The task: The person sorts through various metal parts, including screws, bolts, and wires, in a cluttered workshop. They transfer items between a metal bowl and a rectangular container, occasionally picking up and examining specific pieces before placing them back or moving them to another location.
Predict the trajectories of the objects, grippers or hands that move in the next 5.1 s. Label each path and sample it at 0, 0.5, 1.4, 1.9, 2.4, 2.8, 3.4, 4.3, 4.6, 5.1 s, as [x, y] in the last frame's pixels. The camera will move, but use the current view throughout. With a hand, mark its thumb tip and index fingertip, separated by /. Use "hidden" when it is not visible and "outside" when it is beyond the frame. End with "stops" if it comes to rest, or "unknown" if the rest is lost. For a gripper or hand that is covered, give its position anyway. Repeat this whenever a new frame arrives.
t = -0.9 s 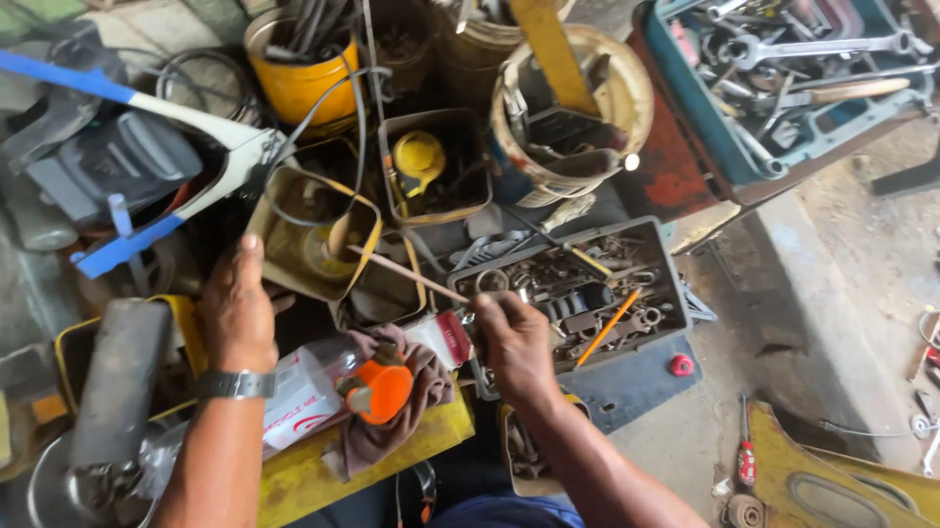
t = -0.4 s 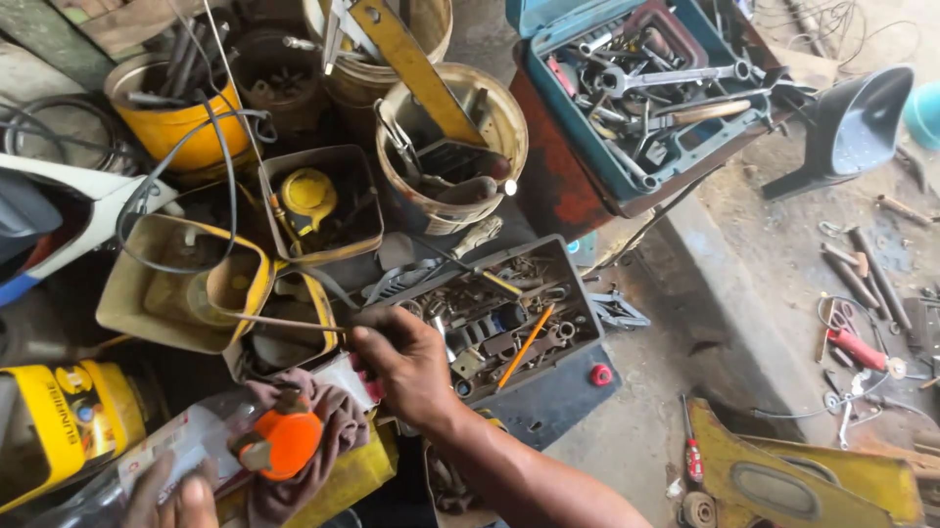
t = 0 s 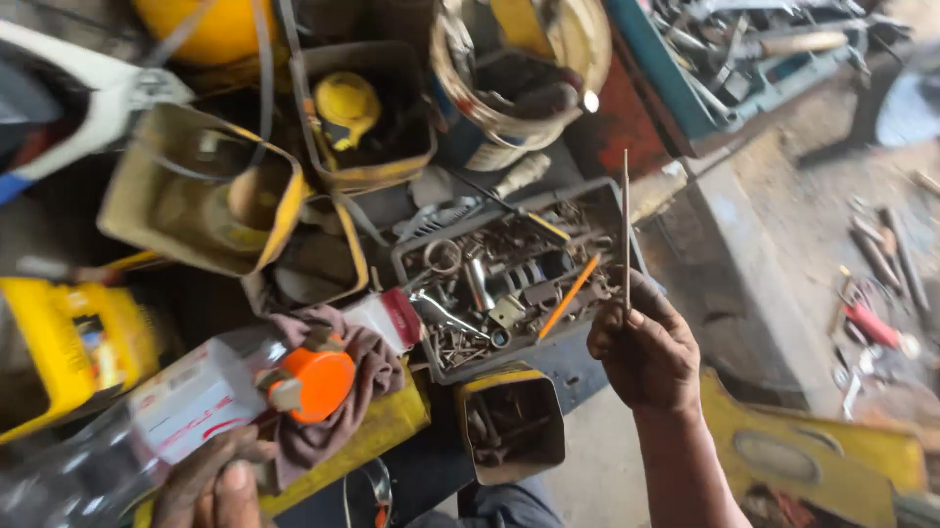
thin tan stick: [626, 242] [418, 412] outside outside outside outside [434, 494] [425, 476] stops
left hand: [243, 468]/[235, 434] [318, 473]/[321, 406] outside outside outside outside outside outside stops
right hand: [632, 317]/[615, 271] [504, 398]/[490, 382] outside outside outside outside [443, 515]/[435, 482] [431, 489]/[422, 475] [435, 483]/[424, 454] [435, 486]/[420, 464]

